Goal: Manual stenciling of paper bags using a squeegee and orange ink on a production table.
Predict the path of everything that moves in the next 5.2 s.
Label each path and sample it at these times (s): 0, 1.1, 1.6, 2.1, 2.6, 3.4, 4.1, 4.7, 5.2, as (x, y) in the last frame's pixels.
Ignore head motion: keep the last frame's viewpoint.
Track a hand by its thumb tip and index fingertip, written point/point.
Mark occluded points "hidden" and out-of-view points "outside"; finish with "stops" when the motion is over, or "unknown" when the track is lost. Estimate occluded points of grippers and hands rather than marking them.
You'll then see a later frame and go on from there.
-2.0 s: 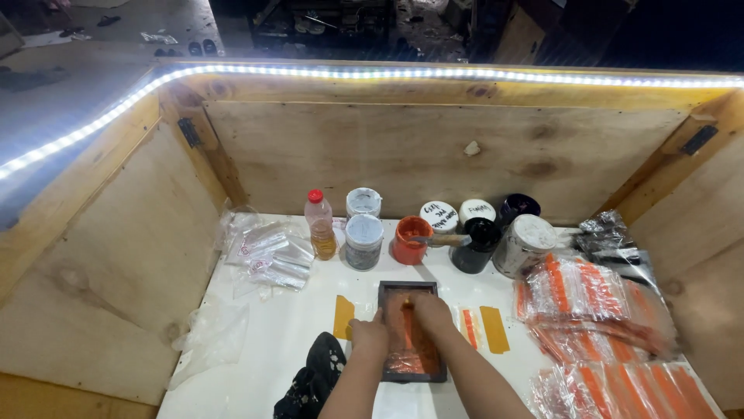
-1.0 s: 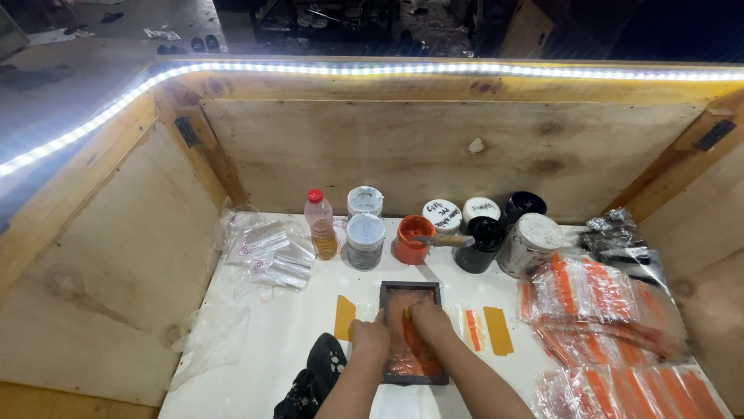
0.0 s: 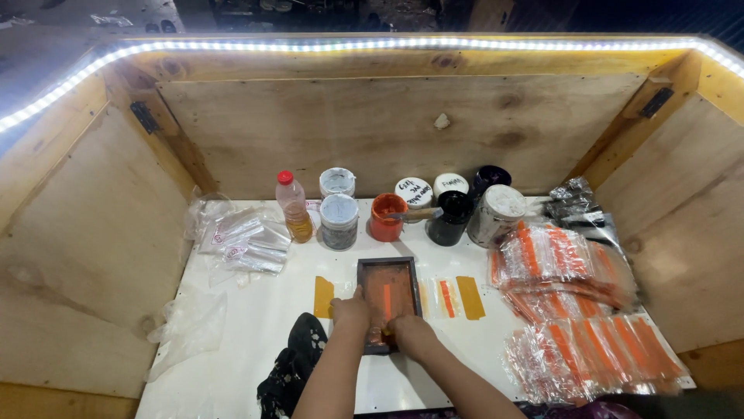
small yellow squeegee: (388, 331) (399, 319) (398, 302) (385, 302) (388, 274) (387, 311) (399, 339) (372, 338) (372, 338)
right hand: (396, 337)/(392, 340) (401, 328)/(404, 325) (406, 308)/(398, 302) (402, 325)/(397, 316) (395, 278)/(391, 280) (396, 323)/(391, 324) (409, 345)/(402, 334) (420, 325)/(427, 314) (423, 325)/(421, 330)

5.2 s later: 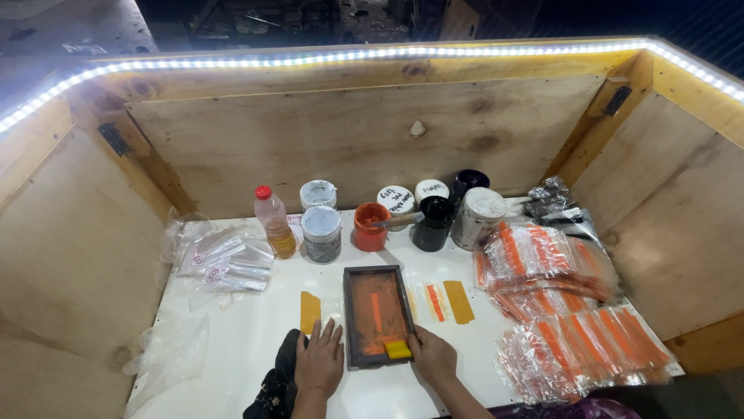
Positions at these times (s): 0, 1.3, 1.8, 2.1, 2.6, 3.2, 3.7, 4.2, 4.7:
dark-framed printing screen: (378, 315) (412, 305) (348, 316) stops
small yellow squeegee: (398, 349) (398, 349) (398, 349) (398, 349) (398, 349) (398, 349) (398, 349) (398, 349) (345, 373)
left hand: (343, 345)/(341, 326) (341, 350)/(331, 329) (327, 366)/(316, 349) (328, 365)/(315, 349) (329, 366)/(314, 349) (329, 369)/(316, 350) (328, 368)/(314, 350) (334, 367)/(315, 340) (340, 366)/(325, 340)
right hand: (412, 336)/(410, 341) (444, 334)/(441, 329) (378, 336)/(376, 337) (378, 337)/(378, 331) (378, 337)/(378, 336) (376, 339)/(378, 326) (376, 340)/(378, 327) (385, 339)/(387, 324) (361, 364)/(363, 356)

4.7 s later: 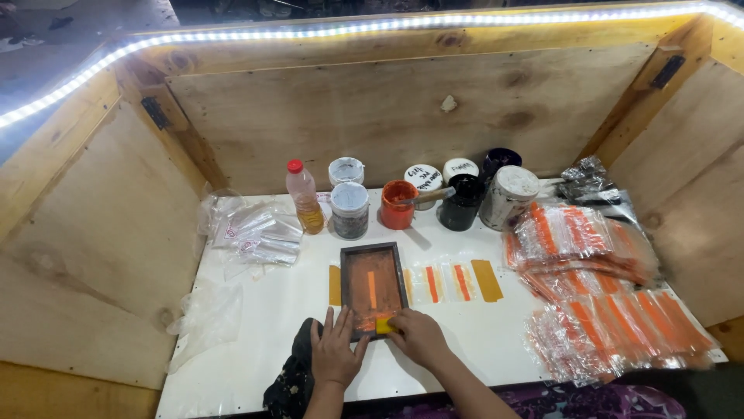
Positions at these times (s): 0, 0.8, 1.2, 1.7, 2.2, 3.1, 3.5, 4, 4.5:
small yellow squeegee: (386, 325) (383, 311) (376, 279) (375, 299) (375, 313) (372, 307) (371, 314) (373, 268) (378, 320)
right hand: (388, 335)/(390, 328) (389, 320)/(390, 311) (382, 280)/(381, 277) (386, 319)/(381, 305) (389, 327)/(383, 317) (381, 322)/(372, 308) (379, 326)/(373, 315) (382, 270)/(375, 266) (384, 327)/(380, 319)

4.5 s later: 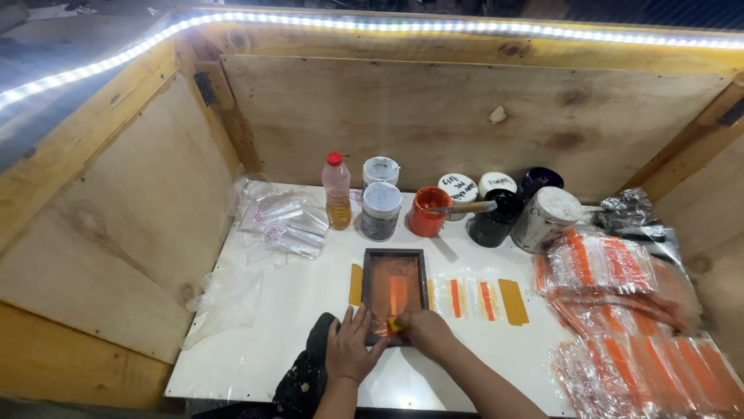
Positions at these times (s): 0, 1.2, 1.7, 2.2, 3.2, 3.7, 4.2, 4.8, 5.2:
small yellow squeegee: (395, 326) (394, 321) (386, 314) (391, 293) (377, 324) (387, 292) (403, 292) (394, 285) (394, 325)
right hand: (401, 334)/(397, 325) (399, 327)/(397, 322) (391, 325)/(393, 320) (394, 314)/(393, 303) (383, 332)/(388, 332) (393, 316)/(392, 309) (408, 296)/(404, 293) (394, 307)/(395, 299) (403, 332)/(396, 322)

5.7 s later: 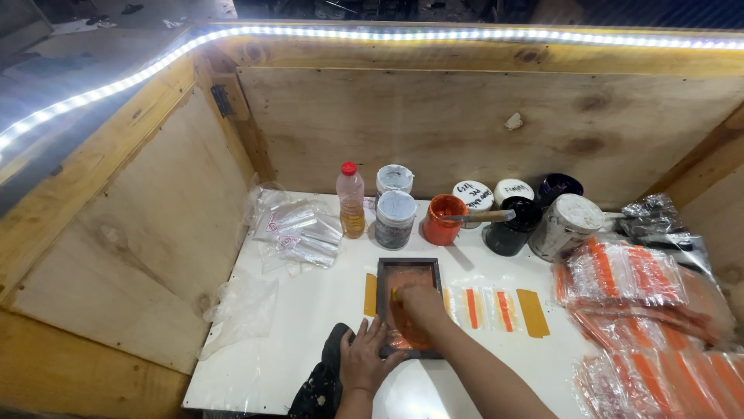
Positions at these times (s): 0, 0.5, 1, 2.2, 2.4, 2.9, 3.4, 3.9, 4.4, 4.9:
small yellow squeegee: (396, 294) (420, 288) (409, 280) (420, 300) (420, 292) (412, 310) (406, 312) (416, 286) (402, 333) (420, 300)
right hand: (409, 316)/(402, 304) (429, 294)/(425, 290) (415, 283)/(411, 288) (421, 306)/(419, 307) (429, 299)/(424, 296) (415, 316)/(413, 316) (410, 335)/(409, 323) (421, 292)/(418, 290) (410, 348)/(410, 337) (430, 319)/(423, 309)

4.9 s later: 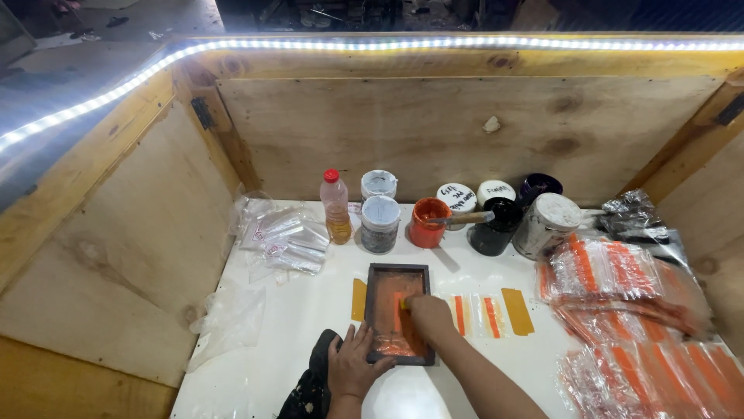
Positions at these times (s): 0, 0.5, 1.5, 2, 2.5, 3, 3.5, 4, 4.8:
small yellow squeegee: (407, 303) (396, 282) (388, 331) (394, 319) (392, 285) (390, 308) (404, 277) (399, 317) (398, 280)
right hand: (417, 320)/(410, 311) (398, 292)/(395, 293) (398, 352)/(398, 342) (391, 326)/(391, 325) (386, 295)/(386, 291) (398, 337)/(394, 329) (404, 284)/(407, 285) (396, 332)/(396, 322) (397, 289)/(396, 285)

